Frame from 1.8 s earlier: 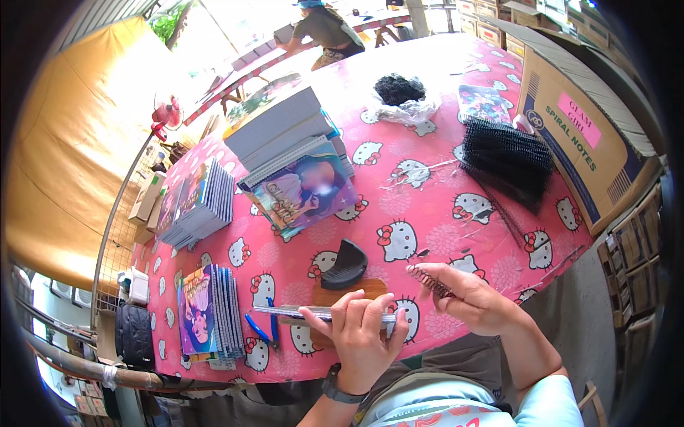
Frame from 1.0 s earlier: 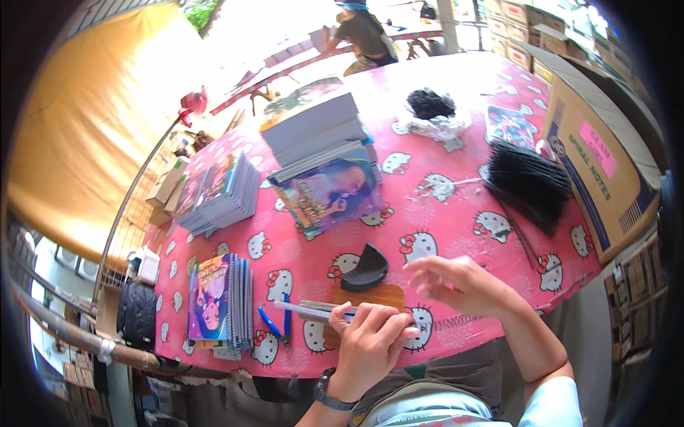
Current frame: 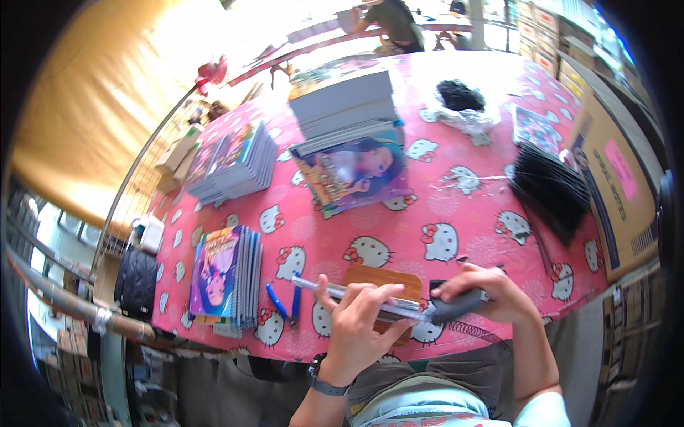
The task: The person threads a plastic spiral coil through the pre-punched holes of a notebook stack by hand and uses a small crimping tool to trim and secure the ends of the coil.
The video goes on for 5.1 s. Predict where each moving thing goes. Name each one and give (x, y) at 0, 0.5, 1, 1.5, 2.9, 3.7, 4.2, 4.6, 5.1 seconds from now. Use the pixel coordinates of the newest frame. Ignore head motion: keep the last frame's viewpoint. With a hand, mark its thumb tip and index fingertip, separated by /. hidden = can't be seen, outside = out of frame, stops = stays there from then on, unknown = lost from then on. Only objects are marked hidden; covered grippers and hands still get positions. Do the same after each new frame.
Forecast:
purple Glam Girl notebook: (361, 300) (372, 302) (374, 300) (392, 290) (404, 287) (453, 315) (319, 250) (217, 266) (217, 266)
purple Glam Girl notebook: (353, 173) (353, 173) (353, 173) (353, 173) (353, 173) (353, 173) (353, 173) (353, 173) (393, 157)
black curved rubber tool: (454, 303) (441, 297) (421, 275) (409, 258) (392, 251) stops
black spiral coil: (472, 331) (471, 334) (460, 307) (430, 291) (411, 277) (458, 293) (297, 212) (241, 268) (241, 268)
left hand: (413, 319)/(402, 288) (412, 316)/(390, 278) (403, 310)/(370, 270) (362, 295)/(306, 261) (342, 283)/(315, 257) (424, 326)/(416, 317) (226, 280)/(234, 269) (200, 295)/(182, 298) (282, 260)/(240, 240)
right hand: (460, 310)/(452, 296) (455, 298)/(441, 287) (439, 280)/(422, 266) (428, 260)/(409, 246) (415, 247)/(391, 240) (419, 333)/(443, 306) (510, 198)/(493, 151) (407, 166)/(415, 155) (431, 163)/(436, 153)

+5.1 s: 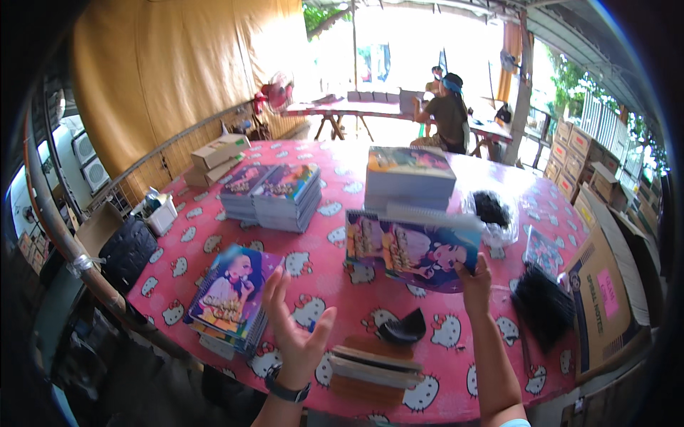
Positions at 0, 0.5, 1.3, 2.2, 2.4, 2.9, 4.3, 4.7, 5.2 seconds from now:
purple Glam Girl notebook: (430, 251) (381, 350) (355, 358) (373, 356) (369, 356) (368, 355) (370, 361) (360, 357) (365, 360)
black curved rubber tool: (404, 329) (404, 329) (404, 329) (404, 329) (404, 329) (404, 329) (446, 365) (458, 372) (444, 373)
black spiral coil: hidden hidden hidden (450, 375) (448, 365) (439, 377) (452, 392) (447, 391) (442, 390)
left hand: (325, 309)/(295, 278) (316, 350)/(311, 333) (315, 319)/(318, 304) (423, 378)/(427, 360) (413, 379)/(425, 366) (416, 377)/(423, 365) (428, 381)/(429, 371) (426, 384)/(426, 372) (398, 379)/(392, 364)
right hand: (456, 264)/(462, 256) (430, 382)/(431, 370) (512, 314)/(516, 315) (446, 380)/(443, 372) (451, 373)/(445, 364) (442, 386)/(434, 372) (470, 369)/(438, 362) (489, 377)/(451, 368) (467, 390)/(442, 372)

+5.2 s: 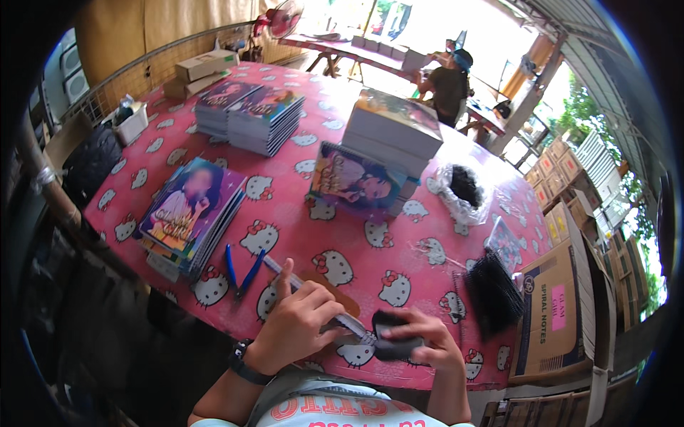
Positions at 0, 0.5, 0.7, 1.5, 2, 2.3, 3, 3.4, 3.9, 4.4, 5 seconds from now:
purple Glam Girl notebook: (315, 303) (318, 299) (320, 302) (357, 291) (361, 291) (360, 290) (368, 294) (382, 300) (370, 295) (112, 192) (226, 195)
black curved rubber tool: (393, 335) (383, 307) (380, 315) (392, 274) (382, 265) (382, 273) (377, 256) (387, 282) stops
black spiral coil: (387, 352) (388, 348) (370, 339) (382, 299) (381, 294) (380, 296) (376, 291) (383, 288) (366, 274) (140, 184) (262, 200)
left hand: (344, 331)/(341, 313) (346, 331)/(353, 292) (339, 316)/(324, 258) (340, 278)/(316, 234) (337, 270)/(323, 235) (335, 266)/(324, 233) (333, 267)/(333, 243) (380, 296)/(377, 278) (374, 282)/(373, 245) (130, 102)/(143, 94) (136, 238)/(136, 221)
right hand: (414, 359)/(390, 333) (386, 328)/(378, 306) (394, 339)/(373, 316) (398, 276)/(389, 271) (381, 275)/(369, 264) (386, 272)/(369, 263) (374, 271)/(378, 242) (377, 292)/(389, 276) (372, 280)/(377, 267) (257, 281)/(252, 265) (269, 174)/(269, 168)

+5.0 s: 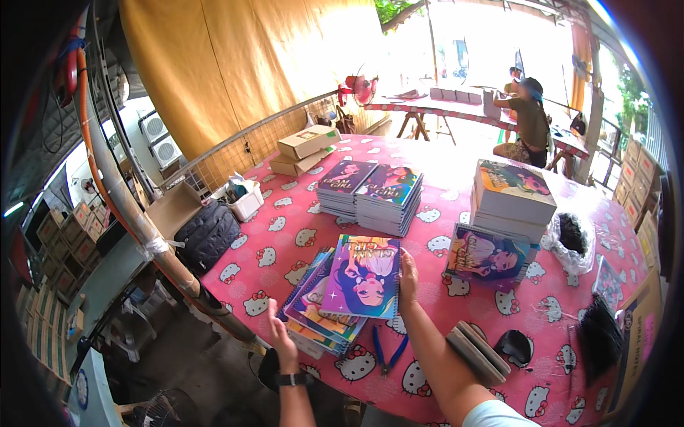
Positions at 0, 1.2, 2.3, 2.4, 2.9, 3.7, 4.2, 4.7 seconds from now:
purple Glam Girl notebook: (362, 276) (321, 289) (323, 295) stops
black spiral coil: (398, 280) (345, 303) (346, 310) (351, 308) (343, 315) (341, 312) stops
left hand: (274, 319)/(269, 301) (252, 313)/(271, 299) (252, 316)/(282, 299) (255, 315)/(285, 298) (257, 304)/(275, 296) (260, 307)/(286, 291) (260, 304)/(274, 292) (262, 304)/(271, 295)
right hand: (403, 256)/(400, 248) (374, 252)/(365, 264) (372, 268)/(363, 278) (378, 267)/(365, 276) (363, 270)/(366, 267) (377, 265)/(366, 276) (367, 260)/(363, 268) (366, 256)/(362, 258)

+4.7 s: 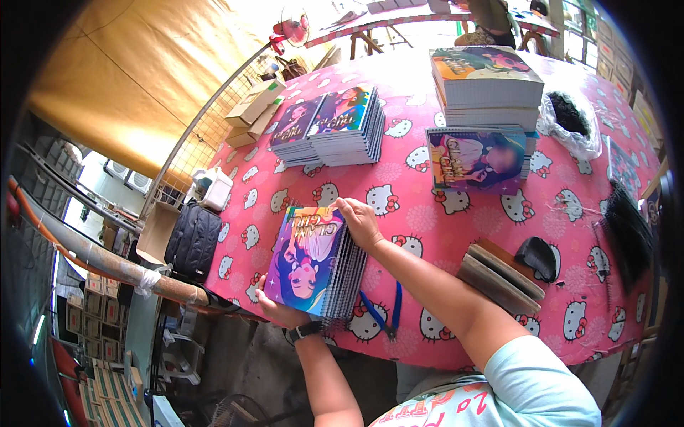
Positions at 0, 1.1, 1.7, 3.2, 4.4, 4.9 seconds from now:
purple Glam Girl notebook: (476, 159) (476, 159) (524, 166) (480, 263) (494, 262) (492, 263)
right hand: (337, 201)/(336, 203) (525, 221)/(522, 198) (556, 162)/(561, 157) (571, 256)/(574, 247) (572, 298)/(569, 272) (534, 271)/(522, 252)

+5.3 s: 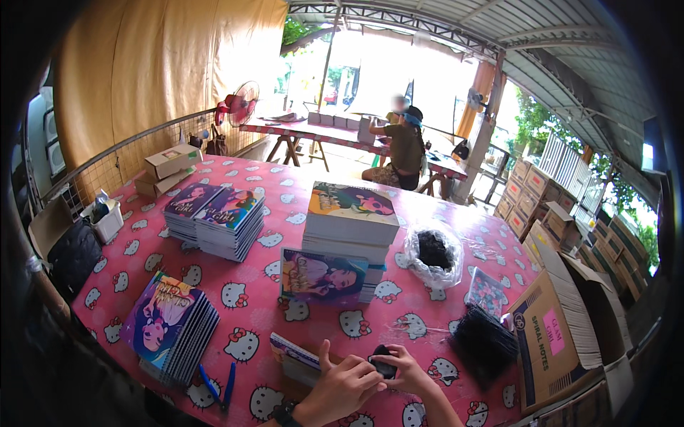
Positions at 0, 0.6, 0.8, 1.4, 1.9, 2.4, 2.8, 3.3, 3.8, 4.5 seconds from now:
purple Glam Girl notebook: (312, 360) (324, 366) (318, 368) (320, 367) (329, 366) (330, 365) (330, 369) (330, 368) (362, 390) (334, 370)
black curved rubber tool: (383, 362) (387, 371) (377, 368) (355, 365) (339, 351) (329, 344) (319, 345) (314, 335) (354, 336) (354, 336)
black spiral coil: (399, 393) (389, 394) (383, 391) (380, 392) (359, 378) (351, 367) (344, 370) (339, 364) (364, 381) (336, 360)
left hand: (386, 389)/(381, 378) (353, 386)/(355, 360) (352, 388)/(349, 354) (299, 351)/(276, 319) (298, 351)/(281, 324) (300, 352)/(281, 324) (300, 352)/(284, 325) (294, 351)/(281, 326) (355, 385)/(354, 371) (278, 362)/(268, 348)
right hand: (379, 385)/(373, 358) (408, 378)/(384, 375) (387, 372)/(379, 368) (386, 370)/(363, 363) (364, 356)/(351, 352) (346, 353)/(335, 344) (338, 339)/(324, 335) (324, 346)/(316, 335) (355, 390)/(363, 372) (391, 375)/(422, 329)

